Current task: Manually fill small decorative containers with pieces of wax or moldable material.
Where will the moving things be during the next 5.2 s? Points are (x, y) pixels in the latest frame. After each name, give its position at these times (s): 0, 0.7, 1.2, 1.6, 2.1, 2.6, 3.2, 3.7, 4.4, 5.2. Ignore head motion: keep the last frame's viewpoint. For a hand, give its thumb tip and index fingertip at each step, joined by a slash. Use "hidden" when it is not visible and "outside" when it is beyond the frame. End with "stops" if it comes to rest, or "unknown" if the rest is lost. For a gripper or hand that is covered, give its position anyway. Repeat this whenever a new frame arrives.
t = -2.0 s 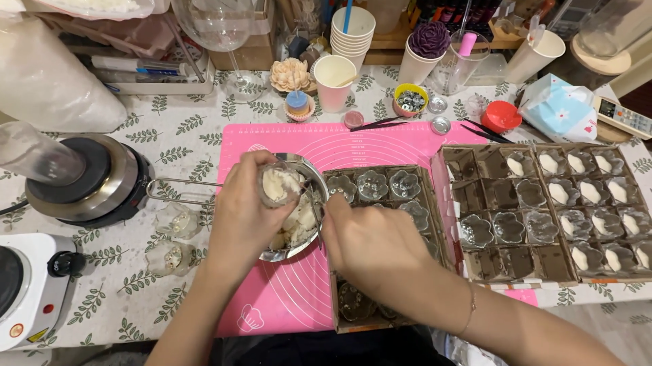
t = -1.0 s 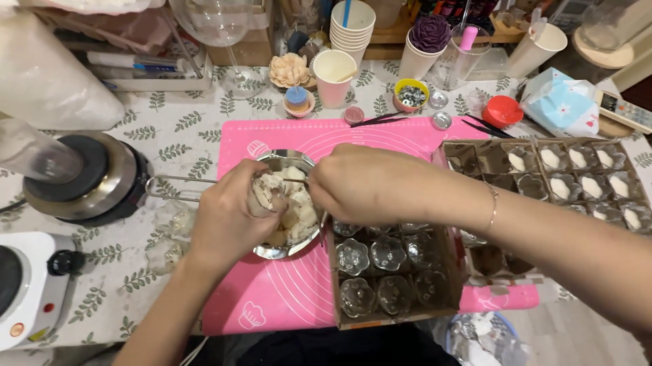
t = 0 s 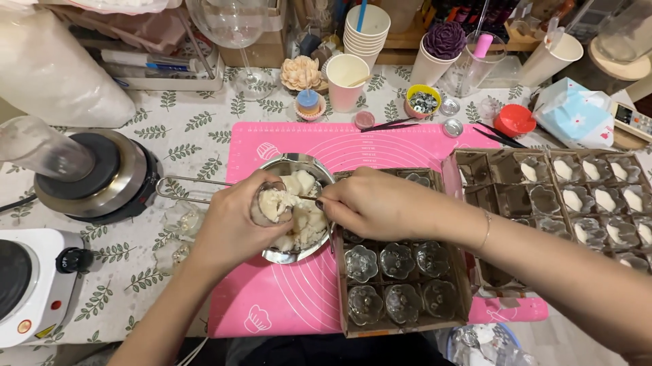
flower-shaped glass cup: (272, 204) (277, 199) (259, 192) (249, 181) (260, 198) (264, 202) (265, 203) (265, 201) (269, 206) (266, 195)
thin gold metal scraping spoon: (310, 198) (322, 198) (338, 193) (308, 195) (300, 199) (300, 204) (297, 209) (303, 213) (306, 213) (297, 212)
left hand: (293, 221)/(279, 183) (274, 217)/(276, 178) (252, 205)/(254, 172) (269, 198)/(252, 161) (281, 212)/(262, 178) (285, 216)/(267, 181) (288, 220)/(270, 182) (290, 216)/(271, 181) (284, 237)/(285, 201) (282, 213)/(261, 160)
right hand: (327, 208)/(345, 213) (332, 208)/(344, 205) (355, 207)/(365, 200) (334, 226)/(334, 209) (345, 231)/(327, 195) (324, 217)/(325, 220) (343, 236)/(324, 201) (327, 233)/(336, 231) (336, 226)/(338, 220) (325, 240)/(323, 213)

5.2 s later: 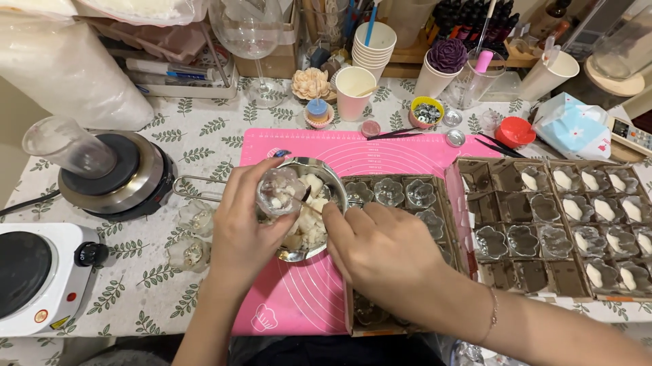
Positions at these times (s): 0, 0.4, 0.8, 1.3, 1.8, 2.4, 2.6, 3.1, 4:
flower-shaped glass cup: (280, 192) (277, 198) (284, 205) (281, 188) (287, 188) (288, 185) (279, 177) (282, 187) (290, 190)
thin gold metal scraping spoon: (310, 207) (314, 206) (319, 209) (326, 200) (321, 201) (318, 201) (329, 193) (327, 197) (323, 207)
left hand: (294, 210)/(277, 159) (300, 208)/(275, 177) (303, 210)/(282, 180) (302, 205)/(270, 166) (303, 205)/(273, 167) (303, 200)/(270, 159) (298, 197)/(252, 148) (293, 201)/(270, 168) (302, 203)/(276, 164)
right hand: (335, 235)/(334, 209) (344, 242)/(339, 207) (350, 232)/(352, 223) (346, 233)/(342, 207) (356, 237)/(343, 199) (335, 221)/(342, 217) (345, 217)/(338, 205) (344, 222)/(346, 206) (334, 232)/(340, 215)

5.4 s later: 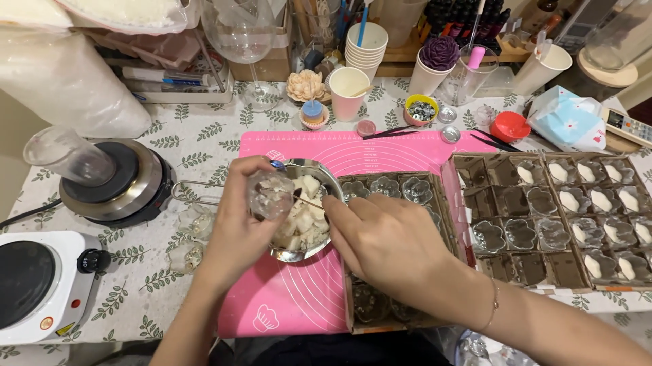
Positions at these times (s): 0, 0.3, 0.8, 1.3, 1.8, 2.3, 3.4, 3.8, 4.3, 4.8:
flower-shaped glass cup: (271, 194) (275, 189) (282, 180) (282, 184) (261, 171) (232, 200) (510, 185) (528, 201) stops
flower-shaped glass cup: (528, 173) (528, 173) (528, 173) (528, 173) (528, 173) (528, 173) (528, 173) (528, 173) (541, 166) (537, 169)
thin gold metal scraping spoon: (311, 203) (309, 186) (334, 186) (327, 190) (344, 202) (360, 226) (614, 283) (610, 275) (600, 283) (635, 218)
left hand: (289, 204)/(268, 169) (279, 205)/(278, 163) (263, 185)/(293, 159) (272, 195)/(293, 167) (250, 180)/(263, 150) (265, 214)/(224, 183) (517, 204)/(520, 168) (553, 181)/(546, 142) (542, 176)/(535, 122) (543, 182)/(534, 117)
right hand: (333, 226)/(331, 205) (338, 213)/(330, 183) (353, 211)/(347, 195) (353, 213)/(342, 195) (364, 226)/(360, 211) (386, 254)/(380, 237) (613, 299)/(592, 290) (614, 301)/(594, 294) (603, 312)/(585, 306) (634, 245)/(617, 237)

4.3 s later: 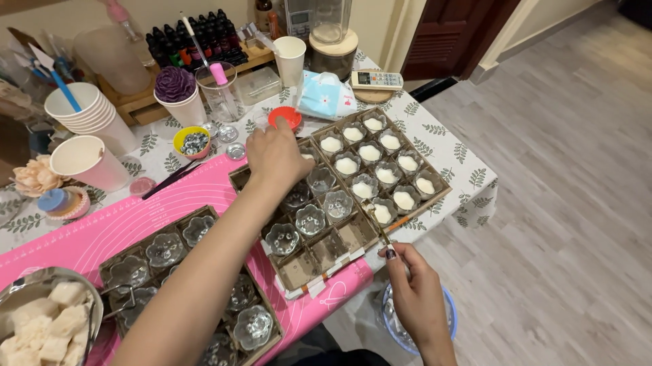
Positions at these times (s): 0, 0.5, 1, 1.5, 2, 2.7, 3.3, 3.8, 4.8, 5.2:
flower-shaped glass cup: (308, 155) (308, 158) (282, 154) (26, 296) outside outside outside outside outside outside
thin gold metal scraping spoon: (382, 234) (363, 174) (340, 157) (65, 206) (62, 347) outside outside outside outside outside
left hand: (309, 164)/(276, 123) (315, 168)/(274, 118) (295, 163)/(258, 127) (65, 299)/outside outside outside outside outside outside outside
right hand: (391, 258)/(383, 258) (370, 197)/(365, 194) (342, 174)/(332, 173) (120, 252)/(94, 238) (71, 364)/(66, 333) outside outside outside/(17, 364) outside outside

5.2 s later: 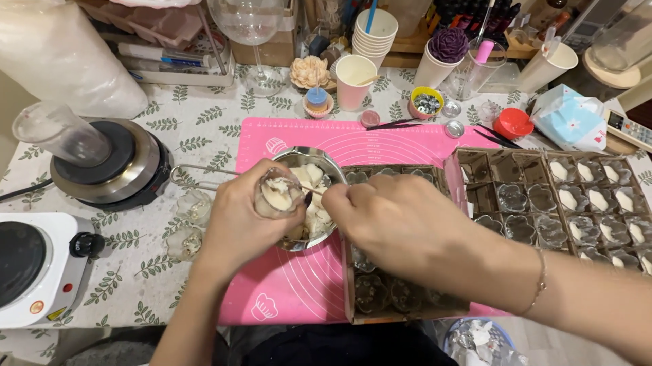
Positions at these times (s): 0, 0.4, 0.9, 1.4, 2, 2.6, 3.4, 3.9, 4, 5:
flower-shaped glass cup: (278, 194) (289, 201) (281, 179) (273, 168) (280, 185) (275, 165) (281, 163) (285, 185) (286, 189) (266, 194)
thin gold metal scraping spoon: (313, 190) (315, 184) (316, 175) (322, 180) (315, 188) (310, 170) (310, 169) (309, 163) (310, 165) (306, 184)
left hand: (302, 208)/(289, 182) (309, 219)/(301, 191) (308, 190)/(292, 163) (304, 175)/(273, 146) (302, 192)/(280, 156) (300, 170)/(271, 138) (301, 164)/(278, 140) (302, 194)/(284, 164) (306, 198)/(288, 167) (285, 225)/(288, 193)
right hand: (361, 219)/(354, 207) (341, 194)/(348, 189) (349, 196)/(359, 190) (362, 211)/(356, 196) (351, 215)/(350, 203) (337, 198)/(350, 194) (342, 202)/(342, 193) (329, 166)/(339, 169) (330, 163)/(339, 167) (345, 197)/(347, 189)

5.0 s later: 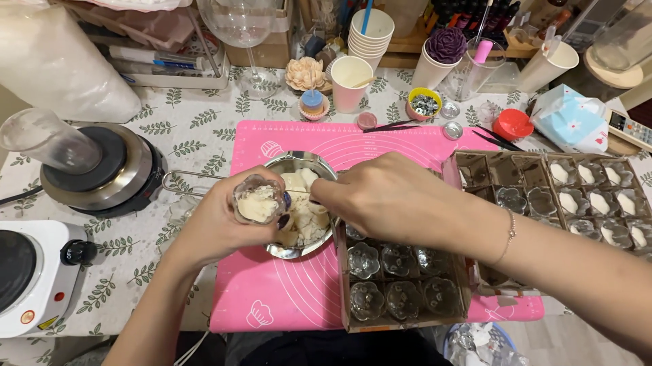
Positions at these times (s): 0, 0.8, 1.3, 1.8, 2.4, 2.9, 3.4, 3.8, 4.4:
flower-shaped glass cup: (258, 201) (266, 182) (274, 208) (279, 182) (275, 181) (271, 195) (275, 200) (269, 175) (261, 180)
thin gold metal scraping spoon: (298, 191) (297, 194) (290, 194) (299, 182) (304, 186) (299, 183) (302, 190) (294, 181) (302, 178)
left hand: (278, 233)/(281, 200) (291, 196)/(268, 160) (294, 226)/(288, 193) (295, 185)/(279, 155) (292, 179)/(271, 154) (289, 196)/(273, 170) (298, 206)/(282, 175) (290, 183)/(271, 155) (280, 189)/(260, 154)
right hand: (340, 204)/(341, 196) (335, 237)/(327, 203) (339, 213)/(334, 197) (353, 203)/(339, 182) (324, 211)/(331, 206) (319, 188)/(328, 192) (327, 193)/(329, 198) (315, 200)/(318, 191) (332, 203)/(339, 197)

